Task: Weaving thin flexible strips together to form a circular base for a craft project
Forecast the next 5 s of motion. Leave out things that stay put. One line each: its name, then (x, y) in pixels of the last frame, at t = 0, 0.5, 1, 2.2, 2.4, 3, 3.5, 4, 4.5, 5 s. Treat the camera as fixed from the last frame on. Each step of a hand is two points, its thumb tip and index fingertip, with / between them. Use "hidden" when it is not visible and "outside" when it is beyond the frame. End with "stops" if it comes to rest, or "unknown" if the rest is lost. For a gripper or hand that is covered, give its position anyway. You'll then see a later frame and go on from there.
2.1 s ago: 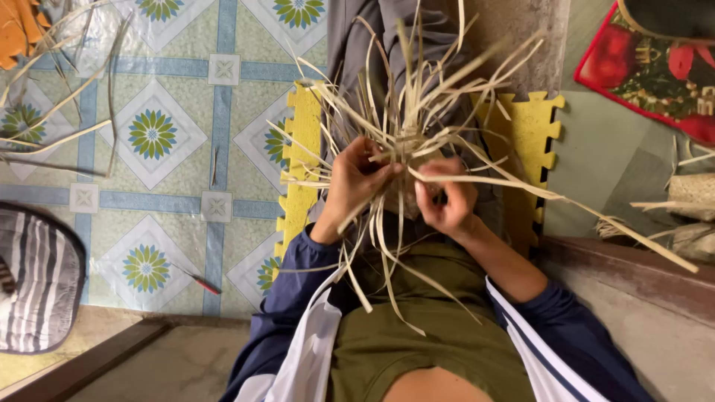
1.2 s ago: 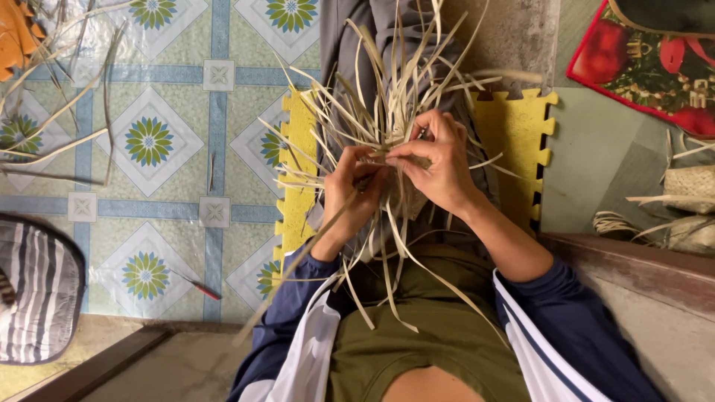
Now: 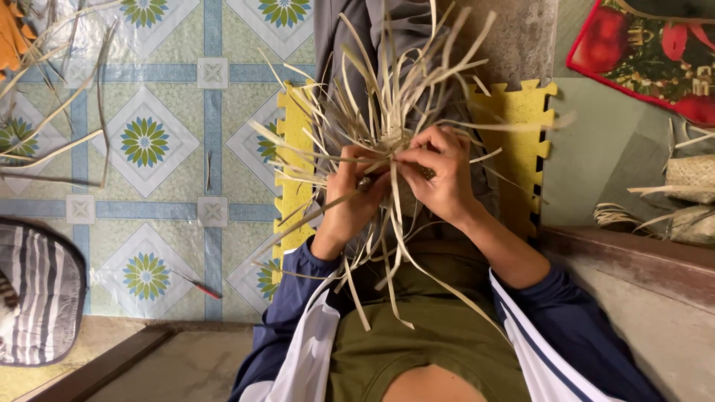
left hand: (401, 175)/(380, 152) (402, 174)/(376, 144) (394, 160)/(368, 137) (405, 174)/(379, 144) (406, 176)/(381, 145) (409, 167)/(384, 142) (401, 174)/(395, 162) (401, 186)/(393, 171) (388, 181)/(383, 169) (383, 171)/(373, 163)
right hand: (396, 161)/(398, 161) (391, 164)/(391, 156) (400, 183)/(398, 183) (398, 171)/(406, 162) (402, 179)/(404, 174) (399, 168)/(407, 161) (404, 174)/(405, 171) (395, 181)/(396, 181) (396, 164)/(393, 156) (395, 183)/(390, 181)

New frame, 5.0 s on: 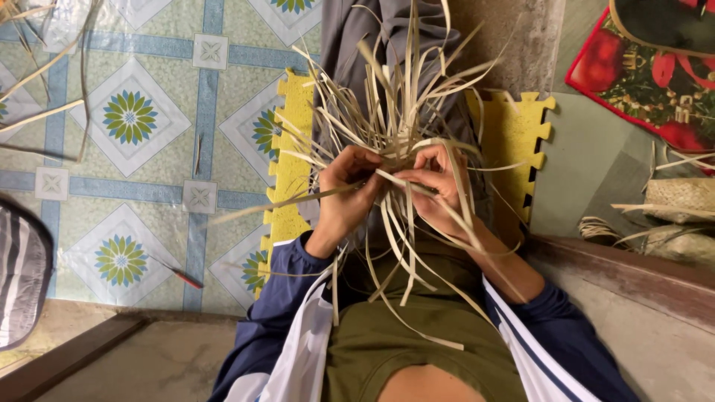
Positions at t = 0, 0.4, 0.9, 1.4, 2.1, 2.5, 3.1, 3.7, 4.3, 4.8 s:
left hand: (390, 168)/(380, 159) (401, 168)/(386, 149) (395, 174)/(379, 158) (397, 170)/(369, 157) (409, 178)/(383, 154) (399, 175)/(371, 155) (415, 160)/(391, 125) (400, 150)/(383, 129) (402, 168)/(384, 148) (380, 171)/(358, 147)
right hand: (399, 181)/(395, 178) (403, 192)/(391, 179) (405, 185)/(399, 166) (399, 182)/(405, 181) (408, 173)/(402, 174) (412, 167)/(415, 164) (397, 198)/(396, 180) (573, 273)/(501, 266) (409, 164)/(412, 165) (381, 171)/(381, 166)

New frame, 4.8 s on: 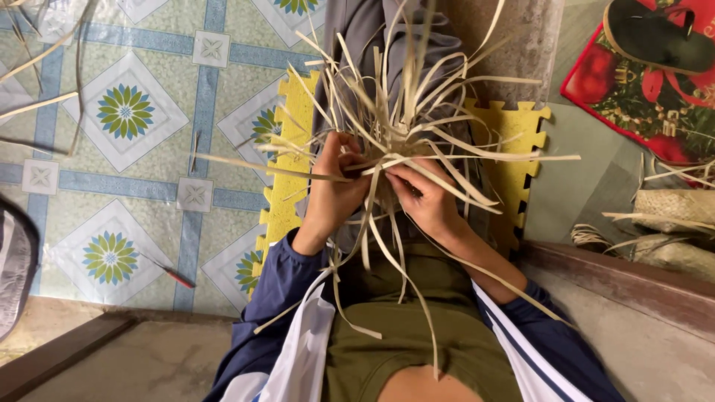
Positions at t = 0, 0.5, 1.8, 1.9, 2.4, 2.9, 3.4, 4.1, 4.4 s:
partly woven straw basket with loose strips: (395, 154) (390, 154) (386, 154) (386, 152) (385, 154) (386, 144) (384, 143) (387, 149) (392, 151)
left hand: (381, 173)/(360, 149) (378, 175)/(359, 149) (377, 161)/(351, 146) (378, 163)/(352, 148) (386, 163)/(357, 147) (389, 163)/(363, 139) (391, 163)/(365, 141) (395, 160)/(369, 130) (391, 165)/(367, 139)
right hand: (382, 173)/(383, 168) (391, 178)/(380, 173) (387, 173)/(390, 173) (385, 177)/(387, 177) (390, 177)/(388, 177) (385, 151)/(389, 148) (387, 156)/(384, 150) (394, 176)/(396, 176) (402, 175)/(398, 178)

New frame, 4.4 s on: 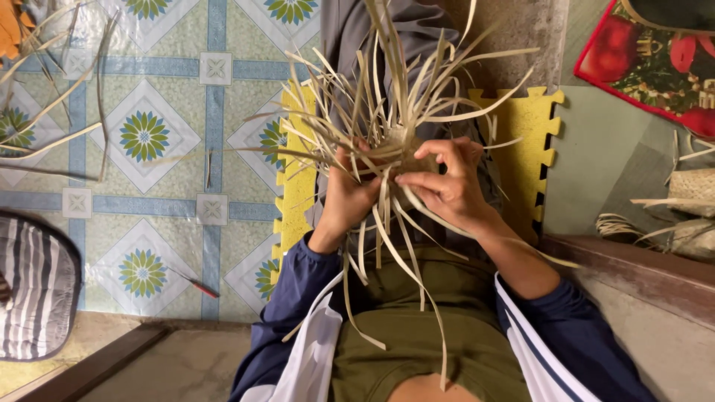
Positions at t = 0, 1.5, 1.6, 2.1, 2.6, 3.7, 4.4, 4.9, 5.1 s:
partly woven straw basket with loose strips: (394, 154) (404, 165) (408, 166) (395, 154) (396, 154) (397, 156) (397, 151) (392, 146) (391, 146)
left hand: (394, 170)/(367, 144) (412, 181)/(386, 141) (413, 181)/(386, 144) (396, 165)/(369, 131) (392, 334)/(379, 315) (213, 138)/(223, 148) (403, 166)/(393, 163) (398, 164)/(394, 165) (401, 165)/(395, 169)
right hand: (407, 178)/(403, 181) (378, 150)/(394, 59) (435, 46)/outside (378, 213)/(380, 191) (383, 203)/(377, 195) (386, 196)/(385, 191) (415, 173)/(407, 177) (403, 167)/(392, 150) (405, 164)/(396, 152)

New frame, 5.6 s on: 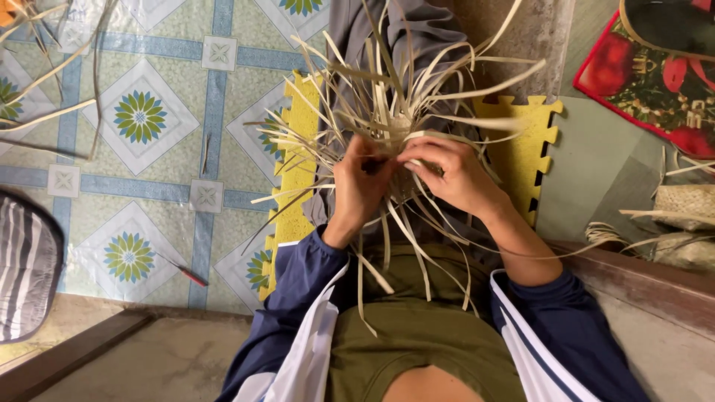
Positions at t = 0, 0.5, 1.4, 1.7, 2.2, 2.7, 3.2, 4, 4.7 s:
left hand: (399, 162)/(383, 152) (399, 160)/(395, 161) (394, 165)/(387, 173) (393, 162)/(382, 164) (402, 174)/(395, 160) (402, 166)/(403, 158) (397, 166)/(401, 163) (403, 168)/(402, 163) (403, 169)/(406, 167)
right hand: (405, 162)/(397, 159) (398, 154)/(393, 148) (397, 170)/(395, 171) (401, 178)/(396, 171) (394, 161)/(397, 148) (403, 165)/(406, 163) (420, 176)/(408, 168) (408, 161)/(410, 138) (416, 177)/(410, 183)

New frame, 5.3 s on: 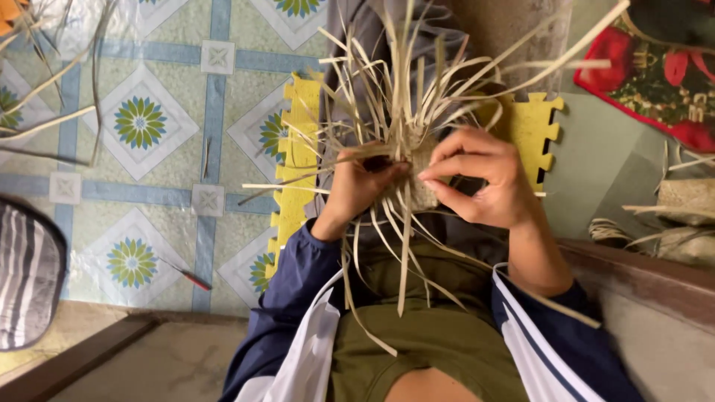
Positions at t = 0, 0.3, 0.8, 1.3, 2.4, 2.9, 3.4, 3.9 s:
partly woven straw basket with loose strips: (407, 159) (409, 158) (421, 156) (419, 155) (412, 161) (410, 160) (415, 161) (415, 157)
left hand: (416, 171)/(402, 159) (426, 166)/(406, 153) (424, 178)/(419, 172) (427, 172)/(424, 167) (411, 178)/(407, 174) (408, 177)/(403, 179) (412, 172)/(405, 170) (422, 177)/(409, 164)
right hand: (423, 184)/(422, 179) (421, 169)/(416, 152) (425, 172)/(433, 165) (428, 188)/(425, 193) (401, 164)/(407, 161) (411, 177)/(417, 182) (419, 187)/(414, 180) (416, 166)/(416, 164)

